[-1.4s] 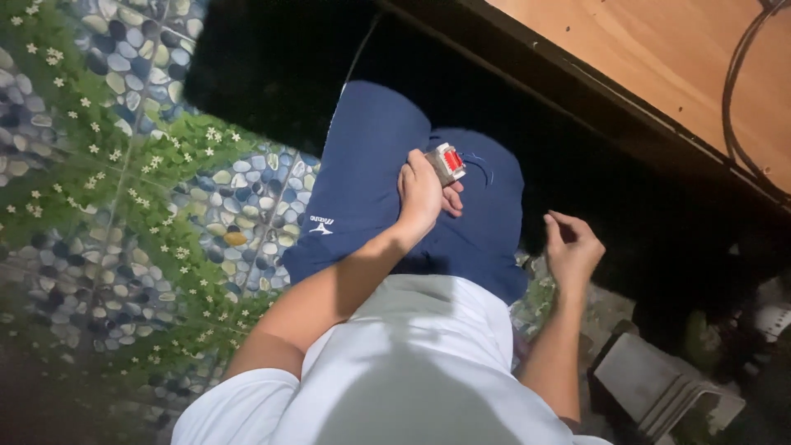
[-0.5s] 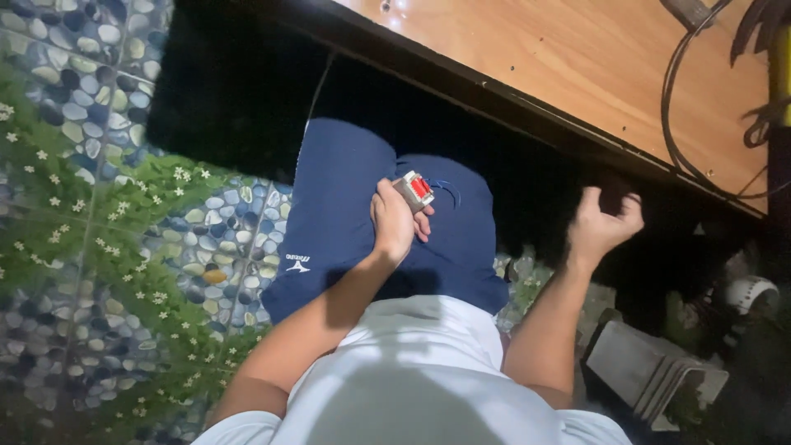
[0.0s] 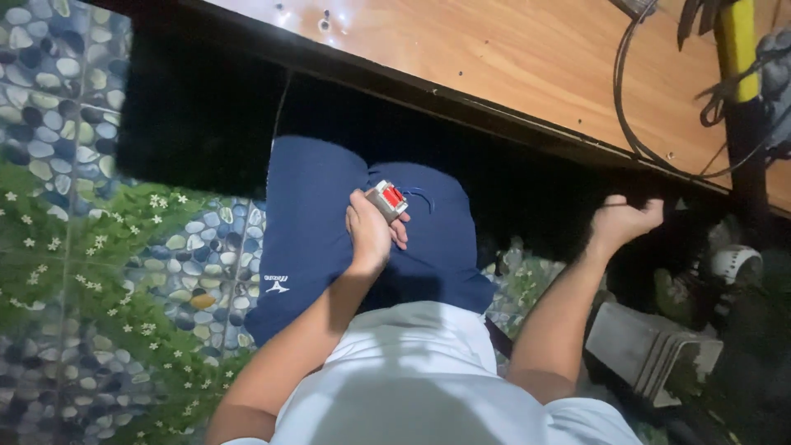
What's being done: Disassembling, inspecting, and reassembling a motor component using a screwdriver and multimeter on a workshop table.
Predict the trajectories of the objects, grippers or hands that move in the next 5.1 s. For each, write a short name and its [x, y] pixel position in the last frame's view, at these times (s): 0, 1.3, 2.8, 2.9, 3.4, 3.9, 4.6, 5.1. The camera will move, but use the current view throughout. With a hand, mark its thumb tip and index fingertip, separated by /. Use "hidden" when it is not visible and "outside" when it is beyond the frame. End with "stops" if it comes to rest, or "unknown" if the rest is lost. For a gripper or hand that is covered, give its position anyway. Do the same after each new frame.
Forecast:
small transformer with red and blue wires: [387, 200] [412, 210] [385, 205] [387, 208] [394, 203] [395, 204] [394, 209] [394, 212]
left hand: [355, 191]/[397, 197] [386, 193]/[410, 218] [355, 184]/[392, 186] [362, 179]/[385, 188] [361, 176]/[403, 194] [365, 181]/[385, 187] [363, 180]/[404, 189] [351, 179]/[388, 194]
right hand: [625, 204]/[632, 197] [413, 223]/[428, 169] [408, 229]/[411, 226] [413, 235]/[414, 232] [464, 238]/[462, 241] [428, 227]/[428, 223] [428, 216]/[432, 225] [434, 231]/[436, 244]

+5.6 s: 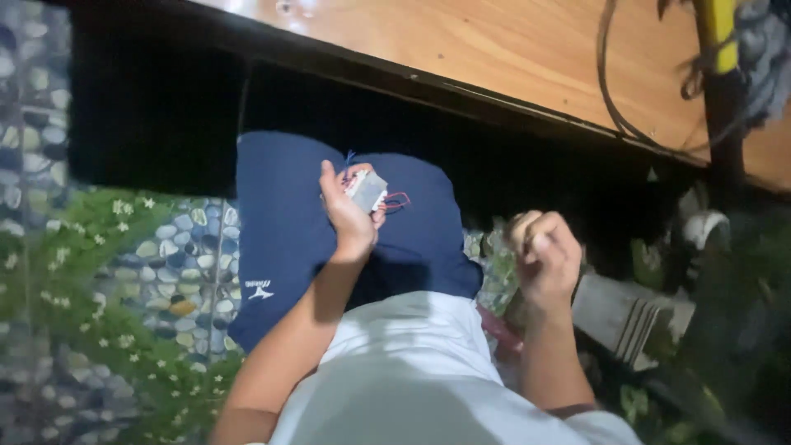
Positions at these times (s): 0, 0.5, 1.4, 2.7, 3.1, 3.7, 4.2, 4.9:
small transformer with red and blue wires: [366, 190] [373, 186] [374, 186] [370, 190] [370, 188] [370, 189] [366, 172] [384, 193]
left hand: [321, 157]/[370, 167] [331, 152]/[378, 168] [324, 153]/[384, 172] [323, 154]/[377, 171] [329, 152]/[385, 166] [320, 158]/[383, 164] [308, 134]/[372, 151] [343, 150]/[398, 190]
right hand: [541, 234]/[533, 252] [609, 181]/[609, 184] [467, 190]/[468, 192] [532, 173]/[520, 188] [372, 213]/[383, 172] [360, 216]/[375, 165] [391, 209]/[408, 157] [694, 45]/[723, 17]

